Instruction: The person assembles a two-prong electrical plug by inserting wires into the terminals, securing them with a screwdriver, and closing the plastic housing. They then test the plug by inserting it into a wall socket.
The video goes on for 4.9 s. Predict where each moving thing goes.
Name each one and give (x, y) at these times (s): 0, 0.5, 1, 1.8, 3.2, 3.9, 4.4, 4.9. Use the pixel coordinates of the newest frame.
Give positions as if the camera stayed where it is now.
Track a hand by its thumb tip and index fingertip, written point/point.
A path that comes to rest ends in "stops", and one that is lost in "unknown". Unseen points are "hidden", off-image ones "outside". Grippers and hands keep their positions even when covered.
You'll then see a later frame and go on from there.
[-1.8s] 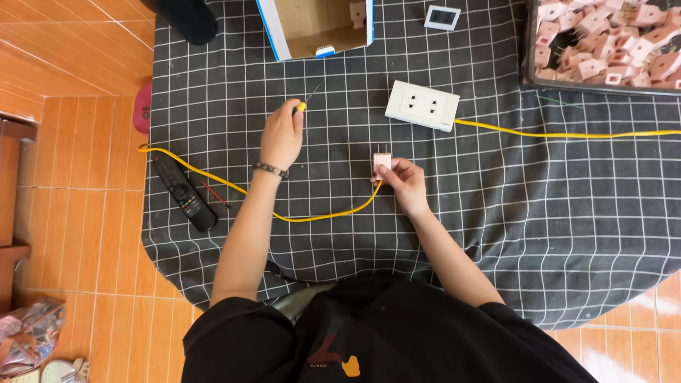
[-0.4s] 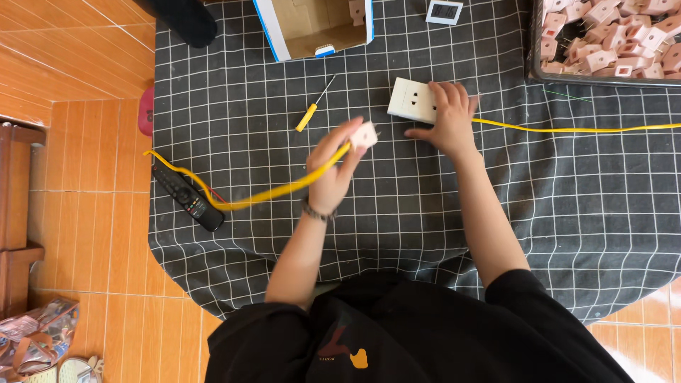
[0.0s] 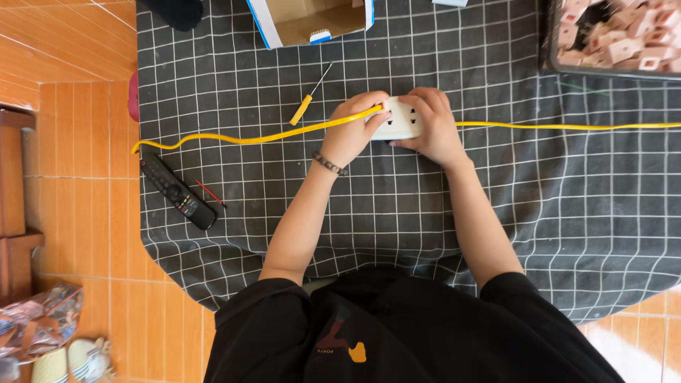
pink plug with yellow cord: (382, 107) (391, 113) (389, 114) (389, 114) (390, 116) (389, 120) (417, 122) (415, 123)
left hand: (387, 110)/(389, 98) (396, 119)/(399, 102) (392, 127)/(395, 103) (393, 127)/(396, 102) (393, 129)/(395, 106) (396, 133)/(395, 103) (421, 126)/(421, 111) (415, 126)/(424, 111)
right hand: (392, 141)/(400, 98) (388, 143)/(399, 101) (390, 148)/(400, 106) (390, 149)/(399, 106) (390, 150)/(400, 106) (388, 151)/(415, 97) stops

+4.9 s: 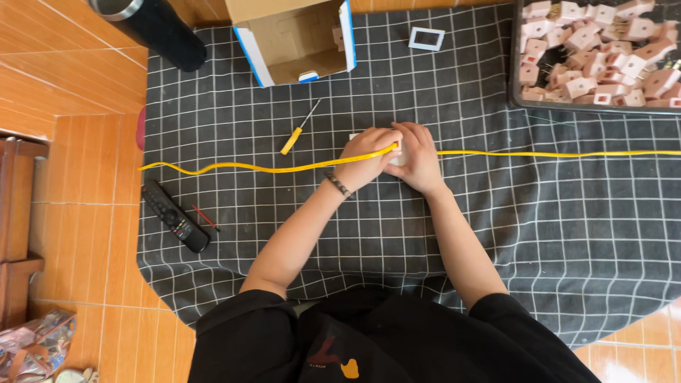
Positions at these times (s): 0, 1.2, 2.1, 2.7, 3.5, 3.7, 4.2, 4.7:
left hand: (396, 149)/(403, 136) (388, 164)/(390, 138) (389, 164)/(388, 135) (388, 164)/(386, 130) (389, 164)/(387, 138) (388, 167)/(389, 140) (388, 172)/(388, 141) (389, 174)/(391, 143)
right hand: (375, 165)/(394, 125) (382, 156)/(387, 133) (382, 157)/(387, 134) (382, 157)/(387, 134) (381, 157)/(387, 133) (382, 158)/(388, 135) (382, 155)/(395, 138) (380, 162)/(394, 141)

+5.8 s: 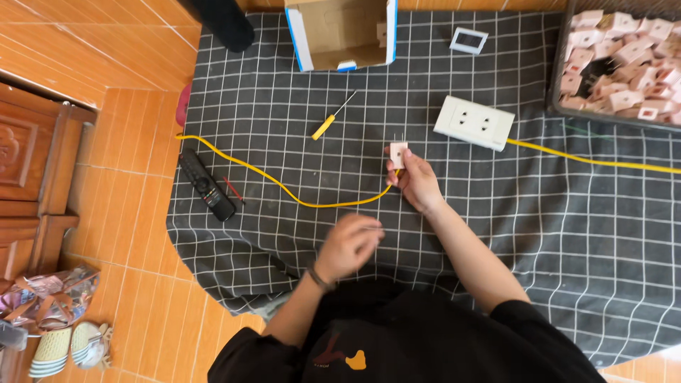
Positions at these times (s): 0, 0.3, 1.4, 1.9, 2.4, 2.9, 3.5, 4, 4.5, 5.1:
yellow-handled screwdriver: (333, 116) (333, 116) (357, 169) (369, 160) (366, 159) (366, 155) (362, 156) (371, 160) (365, 166) (370, 161)
left hand: (379, 239)/(385, 233) (332, 171)/(335, 165) (353, 179)/(356, 166) (364, 170)/(368, 160) (368, 157)/(352, 160) (360, 161)/(367, 148) (360, 163)/(368, 156) (367, 168)/(365, 161) (364, 172)/(360, 165) (367, 173)/(371, 156)
right hand: (408, 149)/(386, 148) (397, 153)/(387, 148) stops

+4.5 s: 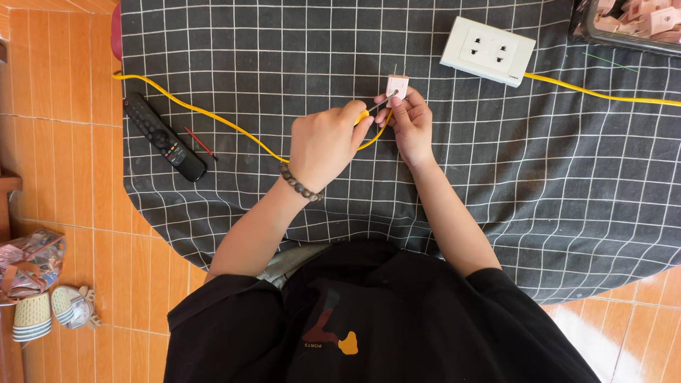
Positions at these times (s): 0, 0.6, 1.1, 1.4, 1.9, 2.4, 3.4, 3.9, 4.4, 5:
yellow-handled screwdriver: (366, 113) (373, 107) (374, 103) (364, 103) (363, 99) (363, 103) (364, 103) (365, 101) (367, 105) (358, 107)
left hand: (365, 121)/(360, 112) (369, 123)/(375, 101) (379, 102)/(361, 113) (350, 121)/(366, 101) (360, 101)/(357, 102) (365, 94)/(349, 102) (353, 120)/(373, 99) (360, 98)/(352, 103) (368, 105)/(351, 112) (353, 106)/(354, 100)

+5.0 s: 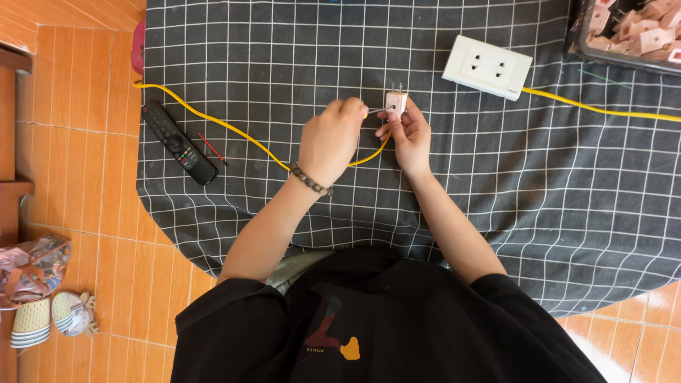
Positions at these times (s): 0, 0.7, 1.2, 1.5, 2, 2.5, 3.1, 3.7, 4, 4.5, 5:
yellow-handled screwdriver: (366, 114) (332, 92) (339, 96) (339, 96) (339, 96) (339, 96) (339, 96) (342, 111) (353, 125) (362, 133) (365, 136)
pink plug with yellow cord: (396, 103) (397, 103) (400, 103) (400, 106) (399, 111) (404, 107) (404, 103) (404, 108) (404, 112) stops
pink plug cover: (395, 103) (397, 103) (400, 103) (397, 104) (392, 110) (347, 75) (327, 73) (331, 82) stops
left hand: (361, 114)/(363, 108) (327, 103)/(327, 90) (391, 125)/(398, 93) (394, 130)/(402, 98) (397, 125)/(403, 100) (360, 89)/(354, 67) (351, 88)/(345, 71) (332, 106)/(336, 101) (351, 131)/(350, 116) (359, 142)/(359, 128) (363, 143)/(364, 131)
right hand: (392, 113)/(400, 91) (405, 108)/(398, 91) (412, 109)/(401, 93) (408, 112)/(402, 90) (402, 115)/(398, 98) (410, 114)/(412, 87) (410, 112)/(407, 88) (401, 112)/(399, 95) (400, 113)/(398, 100) stops

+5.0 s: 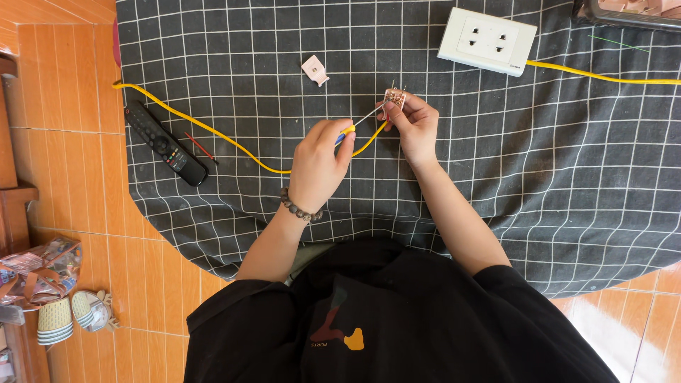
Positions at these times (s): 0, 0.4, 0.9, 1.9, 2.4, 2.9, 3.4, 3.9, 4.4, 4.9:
yellow-handled screwdriver: (353, 128) (354, 127) (356, 119) (359, 124) (358, 123) (364, 123) (356, 121) (357, 122) (363, 121) (365, 117)
left hand: (352, 136)/(351, 123) (351, 141)/(353, 119) (353, 126)/(358, 109) (353, 136)/(354, 119) (353, 134)/(354, 120) (352, 139)/(360, 124) (344, 137)/(350, 120) (352, 132)/(350, 120) (362, 125)/(351, 126) (361, 130)/(368, 107)

